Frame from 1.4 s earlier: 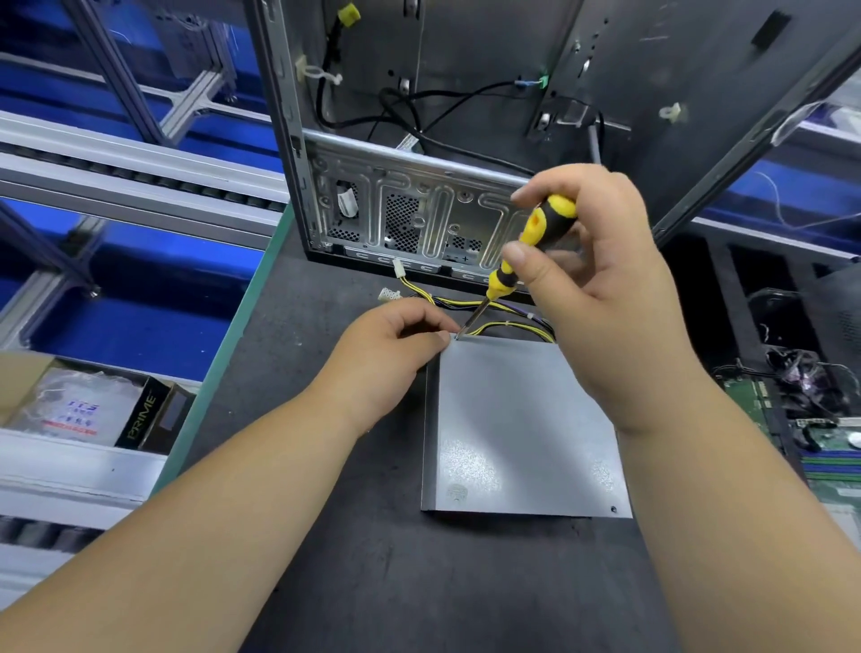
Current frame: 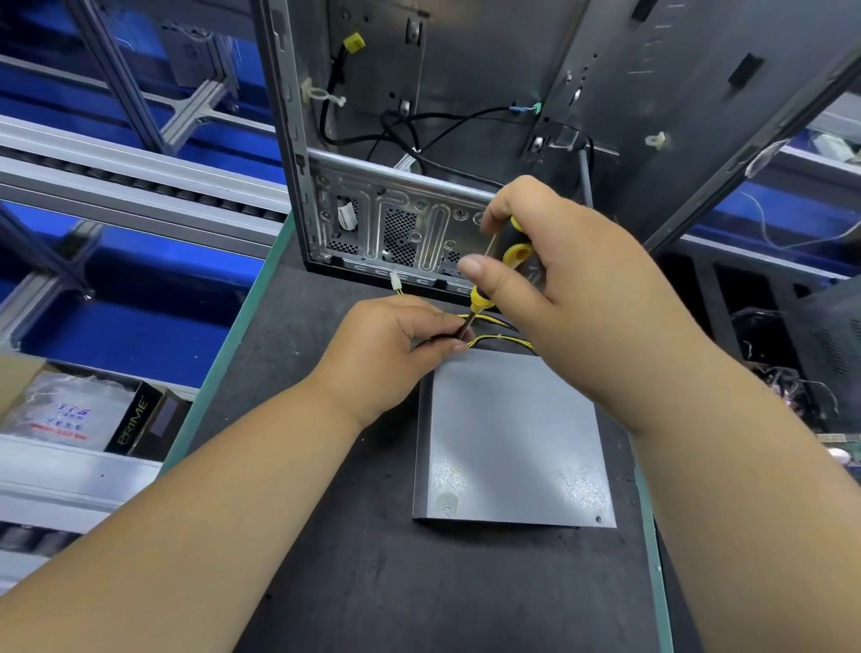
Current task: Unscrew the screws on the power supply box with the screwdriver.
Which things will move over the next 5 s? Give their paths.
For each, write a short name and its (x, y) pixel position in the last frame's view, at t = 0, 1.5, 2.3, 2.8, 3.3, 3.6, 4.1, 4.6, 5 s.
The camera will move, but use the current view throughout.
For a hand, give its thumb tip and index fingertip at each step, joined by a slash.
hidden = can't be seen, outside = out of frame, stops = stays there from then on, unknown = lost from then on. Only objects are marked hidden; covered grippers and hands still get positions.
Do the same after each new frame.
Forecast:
yellow and black screwdriver: (495, 276) (497, 272) (500, 265) (493, 267) (501, 263) (508, 263) (510, 263) (507, 272) (491, 277)
left hand: (458, 341)/(468, 324) (455, 386)/(460, 334) (498, 300)/(514, 277) (505, 315)/(472, 288) (500, 309)/(504, 282) (520, 311)/(483, 292) (496, 312)/(503, 290) (511, 332)/(497, 294) (442, 363)/(460, 336)
right hand: (464, 255)/(492, 242) (476, 242)/(495, 240) (483, 264)/(486, 250) (468, 245)/(501, 247) (493, 273)/(487, 266) (471, 251)/(514, 236) (485, 270)/(491, 259) (492, 250)/(513, 242) (498, 273)/(485, 266)

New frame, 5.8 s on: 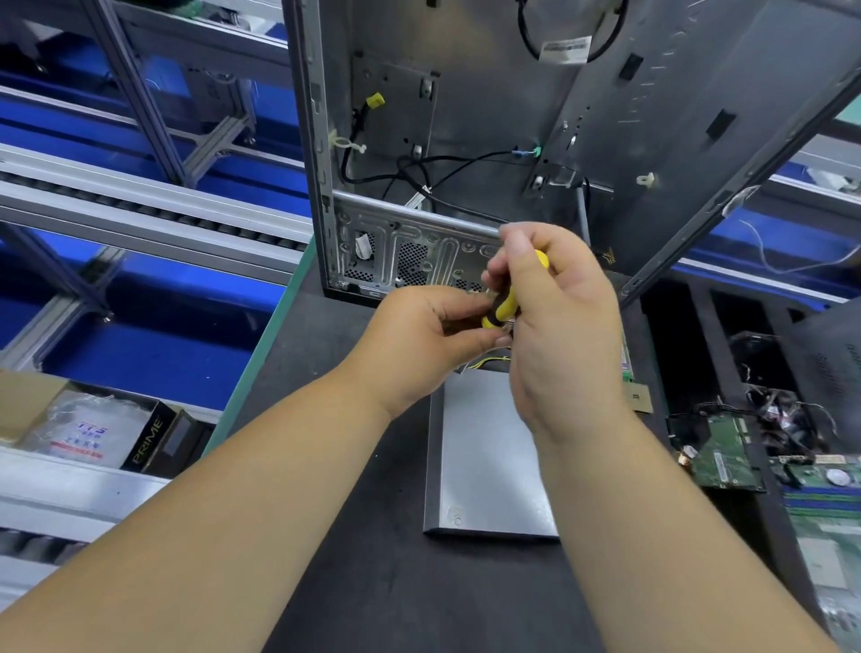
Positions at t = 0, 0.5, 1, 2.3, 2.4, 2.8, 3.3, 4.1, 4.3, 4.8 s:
yellow and black screwdriver: (509, 299) (490, 299) (507, 308) (504, 302) (504, 301) (497, 304) (498, 299) (501, 302) (502, 298) (492, 297)
left hand: (505, 336)/(521, 303) (462, 393)/(462, 363) (462, 390)/(451, 357) (458, 385)/(456, 364) stops
right hand: (511, 243)/(501, 244) (509, 246)/(492, 255) (540, 240)/(516, 264) (544, 234)/(514, 265) (544, 234)/(514, 264) (539, 223)/(489, 264) (518, 235)/(496, 263) (536, 213)/(493, 278) (539, 215)/(496, 261) (532, 220)/(482, 253)

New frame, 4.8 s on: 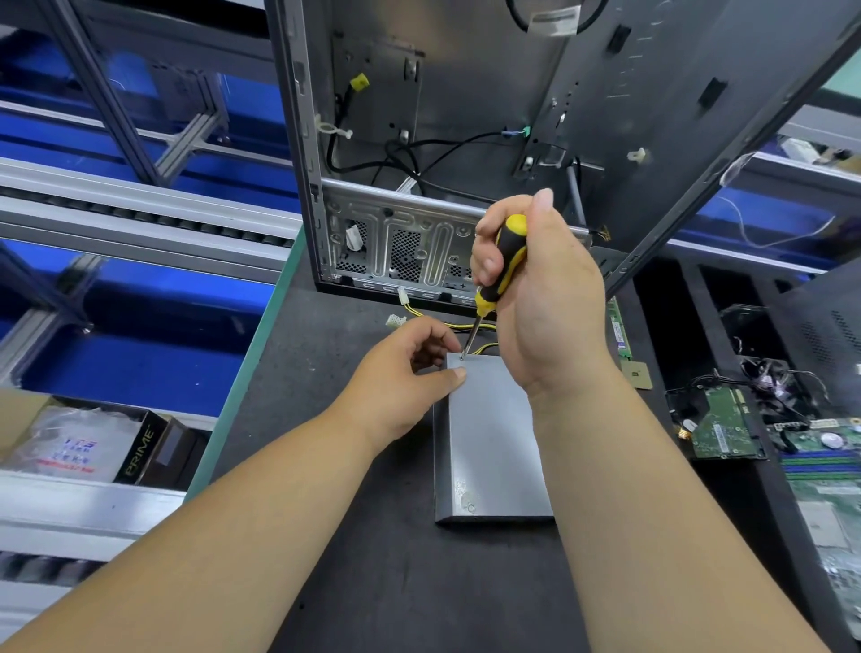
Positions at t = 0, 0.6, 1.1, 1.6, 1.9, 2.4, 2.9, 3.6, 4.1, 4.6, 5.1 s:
yellow and black screwdriver: (496, 277) (511, 282) (511, 279) (519, 283) (513, 280) (503, 282) (525, 281) (498, 285) (515, 282) (508, 278) (508, 278)
right hand: (534, 196)/(484, 232) (540, 227)/(507, 233) (529, 211)/(515, 237) (546, 229)/(524, 239) (531, 206)/(519, 236) (548, 207)/(493, 235) (573, 217)/(526, 246) (539, 217)/(477, 244) (563, 215)/(512, 250) (543, 212)/(513, 245) (540, 201)/(498, 237)

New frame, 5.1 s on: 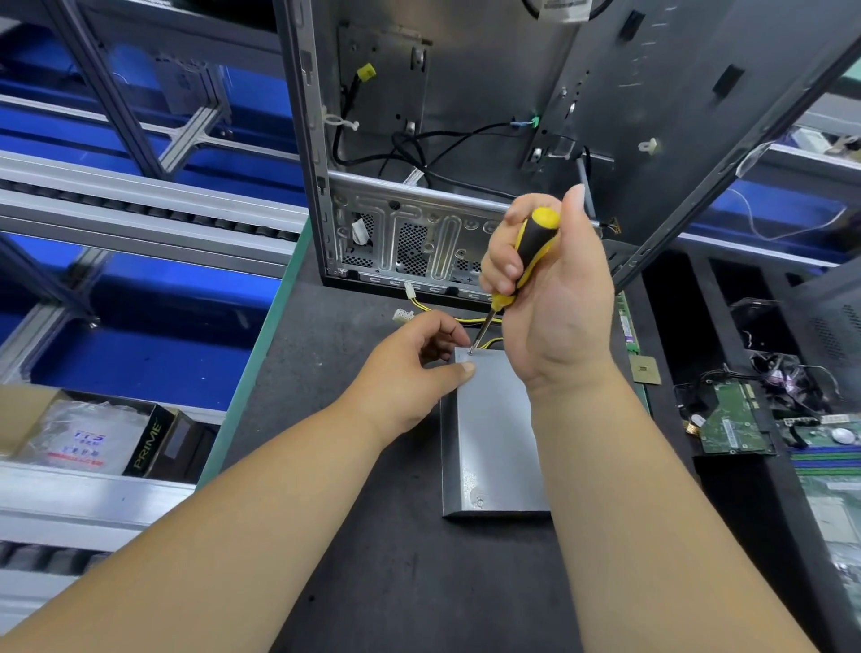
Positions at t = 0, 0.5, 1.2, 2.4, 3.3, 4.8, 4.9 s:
yellow and black screwdriver: (518, 272) (514, 275) (511, 281) (525, 274) (538, 276) (521, 281) (515, 281)
small silver screw: (471, 351) (472, 354) (478, 356) (479, 355) (483, 354) (500, 355) (500, 355)
right hand: (551, 194)/(508, 231) (536, 211)/(506, 230) (532, 202)/(506, 232) (549, 207)/(535, 241) (564, 212)/(544, 234) (537, 214)/(503, 248) (525, 210)/(484, 246)

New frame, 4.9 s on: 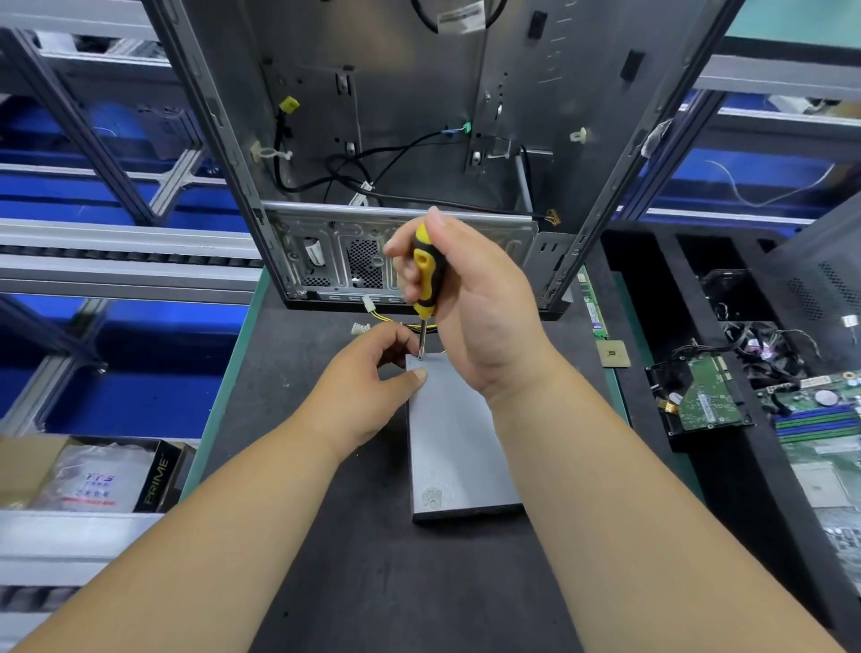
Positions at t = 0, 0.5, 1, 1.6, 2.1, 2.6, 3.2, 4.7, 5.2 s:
yellow and black screwdriver: (426, 285) (423, 282) (434, 277) (443, 279) (425, 280) (429, 281) (436, 279) (437, 280) (445, 284)
right hand: (425, 217)/(390, 256) (420, 212)/(425, 251) (446, 199)/(428, 242) (467, 192)/(420, 249) (437, 196)/(395, 250) (437, 208)/(426, 245) (450, 206)/(429, 244) (449, 212)/(438, 245) (457, 212)/(446, 252)

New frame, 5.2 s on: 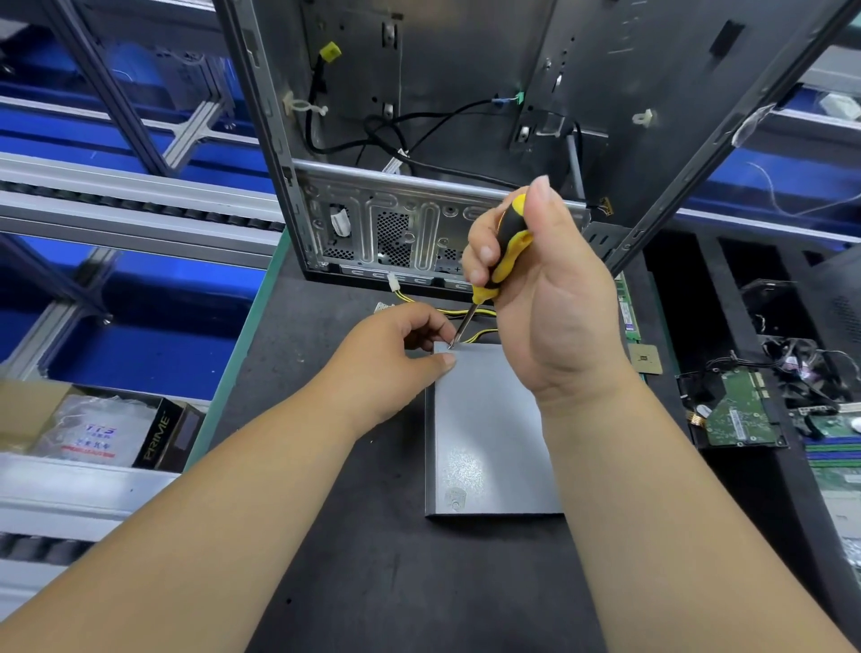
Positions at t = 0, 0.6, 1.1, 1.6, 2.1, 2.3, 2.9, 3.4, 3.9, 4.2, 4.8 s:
yellow and black screwdriver: (498, 268) (508, 258) (521, 255) (538, 240) (755, 338) outside outside outside outside outside outside
small silver screw: (451, 347) (451, 344) (452, 341) (421, 303) hidden hidden hidden hidden hidden hidden hidden
left hand: (451, 355)/(457, 341) (454, 355)/(457, 341) (454, 346)/(456, 341) (413, 305)/(420, 301) (576, 333)/(592, 339) (706, 400)/(699, 415) (806, 493)/(838, 508) (812, 497)/(830, 512) (796, 478)/(824, 492) (713, 436)/(740, 444) (440, 368)/(381, 355)
right hand: (523, 188)/(503, 232) (512, 221)/(495, 239) (521, 237)/(515, 250) (572, 228)/(570, 251) (733, 333)/(701, 324) (809, 380)/(794, 361) outside (829, 534)/(840, 511) (813, 526)/(837, 505) (815, 486)/(830, 469) (590, 377)/(575, 399)

